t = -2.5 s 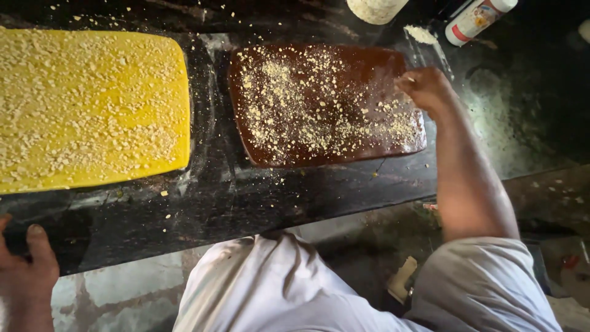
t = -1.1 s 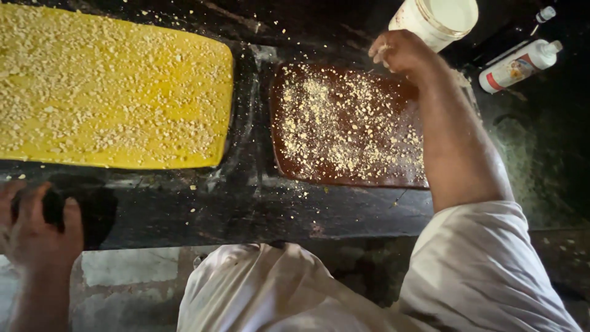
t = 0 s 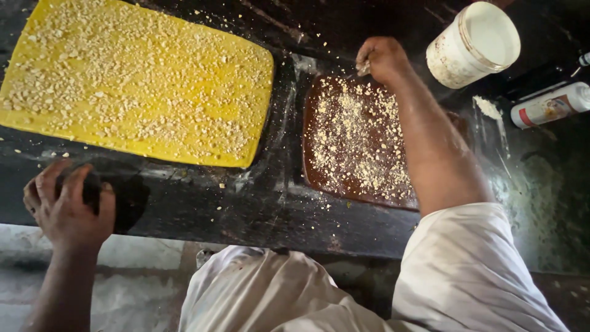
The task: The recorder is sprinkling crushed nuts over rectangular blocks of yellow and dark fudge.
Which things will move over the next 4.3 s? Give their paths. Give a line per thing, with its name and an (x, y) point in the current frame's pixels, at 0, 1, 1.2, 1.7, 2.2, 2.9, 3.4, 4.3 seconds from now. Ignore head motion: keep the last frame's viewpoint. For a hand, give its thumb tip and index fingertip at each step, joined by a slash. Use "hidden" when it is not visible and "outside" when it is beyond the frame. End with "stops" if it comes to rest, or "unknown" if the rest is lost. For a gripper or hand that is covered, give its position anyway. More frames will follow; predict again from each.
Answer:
handful of crushed nuts: (365, 67) (324, 119) (330, 144) (421, 122) hidden hidden hidden hidden
left hand: (103, 190)/(86, 179) (103, 195)/(88, 185) (104, 195)/(89, 186) (102, 195)/(87, 187) (110, 197)/(90, 180) (91, 192)/(66, 172) outside outside
right hand: (367, 52)/(359, 62) (327, 124)/(315, 117) (329, 147)/(320, 140) (428, 124)/(422, 109) (450, 120)/(449, 104) (195, 226)/(195, 186) outside outside

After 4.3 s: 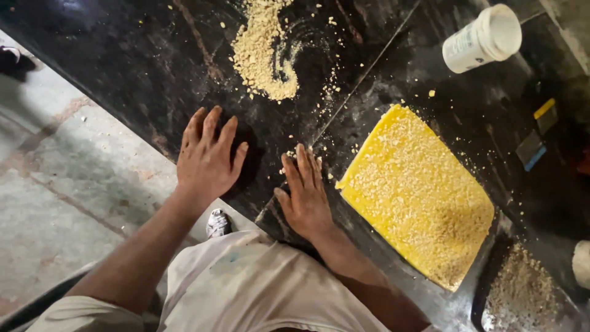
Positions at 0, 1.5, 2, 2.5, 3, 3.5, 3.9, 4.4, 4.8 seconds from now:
pile of crushed nuts: (261, 51) (261, 51) (261, 51) (278, 55) (269, 74) (275, 77) (270, 52) (257, 39) (254, 50)
left hand: (244, 144)/(234, 118) (251, 144)/(238, 116) (262, 141)/(246, 104) (263, 41)/(234, 4) (264, 6)/outside (246, 45)/(253, 35) (250, 56)/(247, 29) (232, 26)/(252, 19) (219, 19)/(230, 42)
right hand: (275, 189)/(286, 153) (291, 195)/(311, 162) (272, 98)/(301, 67) (317, 14)/(352, 2) (280, 31)/(278, 6) (300, 71)/(308, 55) (270, 61)/(281, 40) (271, 47)/(264, 27) (293, 27)/(265, 27)

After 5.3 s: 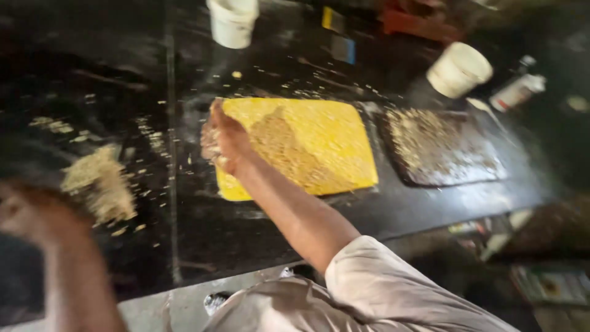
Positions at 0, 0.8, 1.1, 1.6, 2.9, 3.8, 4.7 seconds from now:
handful of crushed nuts: (212, 143) (523, 151) (508, 115) (494, 99) (498, 113) (507, 118) (508, 133)
left hand: (12, 190)/(38, 197) (266, 195)/(269, 208) (414, 190)/(414, 206) (421, 194)/(422, 210) (438, 188)/(437, 205) (430, 188)/(429, 209) (436, 189)/(436, 209)
right hand: (220, 101)/(216, 127) (539, 126)/(525, 130) (510, 105)/(507, 101) (492, 92)/(488, 92) (496, 114)/(491, 115) (508, 118)/(500, 122) (508, 135)/(502, 136)

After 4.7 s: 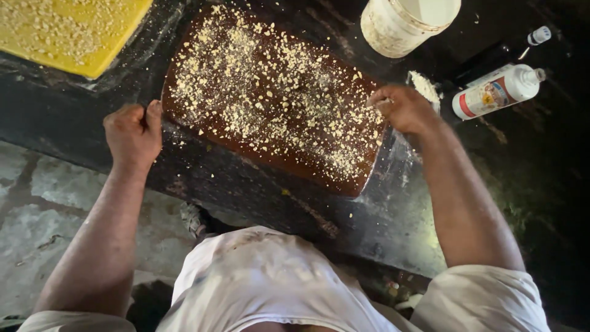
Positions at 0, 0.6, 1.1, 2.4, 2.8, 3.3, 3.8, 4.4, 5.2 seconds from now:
handful of crushed nuts: (380, 103) (332, 125) (328, 142) (299, 128) (335, 101) (335, 57) outside (372, 59) (347, 62)
left hand: (159, 102)/(139, 128) (151, 99)/(134, 125) (154, 117)/(147, 129) (326, 82)/(311, 105) (281, 24)/(277, 67) (91, 92)/(92, 118) (106, 110)/(99, 126) (109, 106)/(101, 123) (112, 104)/(99, 123)
right hand: (375, 106)/(372, 106) (327, 130)/(323, 128) (324, 141)/(315, 141) (325, 110)/(308, 93) (352, 87)/(347, 84) (331, 47)/(328, 52) (274, 3)/(266, 1) (372, 61)/(361, 60) (346, 59)/(335, 59)

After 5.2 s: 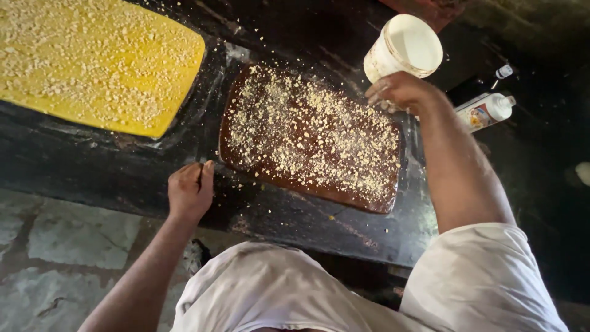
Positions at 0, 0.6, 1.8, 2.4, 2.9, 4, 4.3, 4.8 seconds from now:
handful of crushed nuts: (381, 97) (336, 84) (360, 88) (255, 159) (403, 86) (365, 76) (363, 83) (371, 74)
left hand: (210, 163)/(199, 181) (209, 166)/(203, 181) (219, 170)/(213, 184) (266, 147)/(263, 162) (419, 84)/(414, 81) (372, 69)/(375, 75) (371, 84)/(373, 87) (375, 80)/(374, 74)
right hand: (380, 95)/(370, 95) (339, 91)/(329, 79) (376, 89)/(360, 78) (424, 162)/(423, 147) (436, 201)/(432, 192) (434, 198)/(429, 192) stops

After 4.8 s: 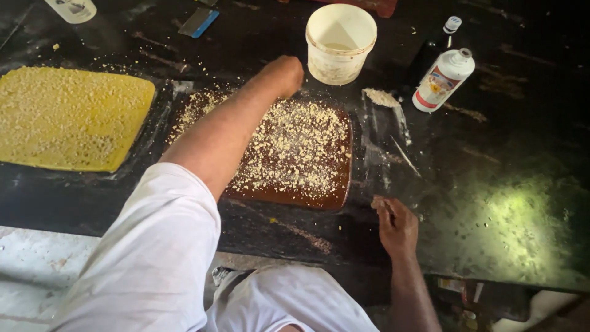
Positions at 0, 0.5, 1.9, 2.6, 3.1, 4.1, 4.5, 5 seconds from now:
handful of crushed nuts: (289, 83) (337, 141) hidden hidden hidden hidden hidden hidden
left hand: (295, 87)/(294, 82) (342, 153)/(335, 151) outside outside outside outside outside outside
right hand: (382, 203)/(378, 201) (380, 204)/(376, 203) (122, 203)/(127, 185) outside outside outside outside outside

